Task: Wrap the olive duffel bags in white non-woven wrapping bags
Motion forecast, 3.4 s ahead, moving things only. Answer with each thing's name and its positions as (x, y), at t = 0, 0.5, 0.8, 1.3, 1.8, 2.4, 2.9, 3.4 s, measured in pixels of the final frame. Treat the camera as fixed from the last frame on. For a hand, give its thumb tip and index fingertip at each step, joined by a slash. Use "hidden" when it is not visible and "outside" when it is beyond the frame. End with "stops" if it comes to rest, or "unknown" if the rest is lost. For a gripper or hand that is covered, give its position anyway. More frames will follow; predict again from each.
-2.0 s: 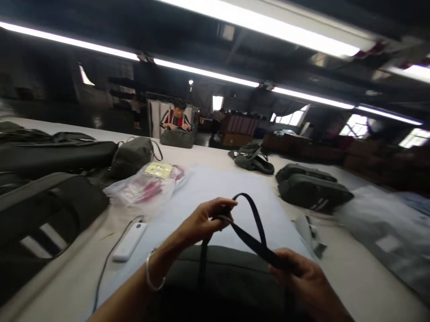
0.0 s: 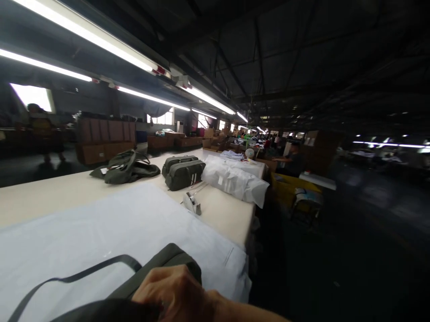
olive duffel bag with hang tag: (148, 291) outside hidden hidden outside outside outside outside

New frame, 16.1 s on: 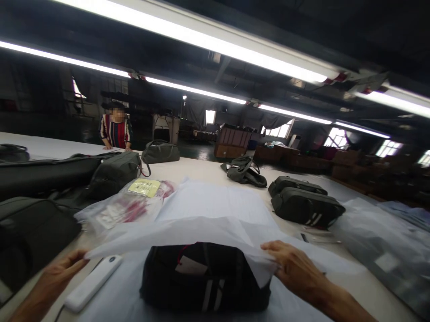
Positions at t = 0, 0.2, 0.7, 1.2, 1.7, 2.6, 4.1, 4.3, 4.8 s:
white non-woven wrapping sheet: (205, 233) (192, 237) (202, 250) (203, 264) (215, 266) (217, 261) (217, 262) (216, 262) (208, 289)
left hand: (91, 250)/(87, 260) (81, 242)/(90, 237) (152, 256)/(167, 249) (150, 292)/(158, 299) (208, 255)/(214, 245) (219, 312)/(234, 282) (209, 292)/(222, 283) (212, 296)/(226, 286) (214, 296)/(230, 287)
right hand: (278, 266)/(260, 261) (277, 290)/(250, 259) (257, 293)/(248, 288) (244, 303)/(241, 312) (248, 301)/(250, 314) (250, 312)/(238, 294) (238, 302)/(228, 288) (245, 313)/(235, 299) outside

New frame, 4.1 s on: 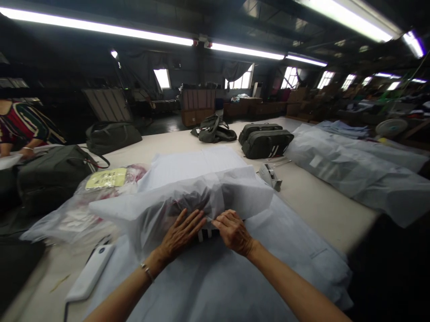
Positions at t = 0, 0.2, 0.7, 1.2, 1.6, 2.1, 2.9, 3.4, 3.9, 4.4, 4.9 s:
white non-woven wrapping sheet: (198, 210) (197, 210) (195, 230) (197, 239) (197, 243) (199, 242) (198, 220) (191, 223) (179, 217) (192, 207) (192, 200)
right hand: (220, 227)/(211, 222) (226, 230)/(217, 226) outside outside outside (280, 316)/(276, 307) (222, 189)/(223, 191) (220, 185)/(219, 184) (221, 181)/(220, 181) (221, 178)/(218, 180) (222, 172)/(218, 175)

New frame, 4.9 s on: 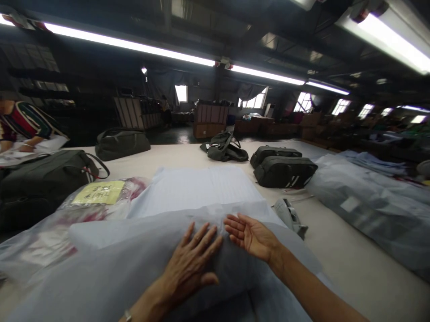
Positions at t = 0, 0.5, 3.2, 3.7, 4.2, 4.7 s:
white non-woven wrapping sheet: (191, 255) (199, 247) (206, 244) (193, 246) stops
left hand: (217, 279)/(222, 236) (215, 241)/(220, 219) (219, 248)/(221, 222) (216, 247)/(222, 222) (218, 251)/(222, 225) (217, 249)/(216, 219)
right hand: (236, 216)/(230, 218) (305, 231)/(312, 216) unknown

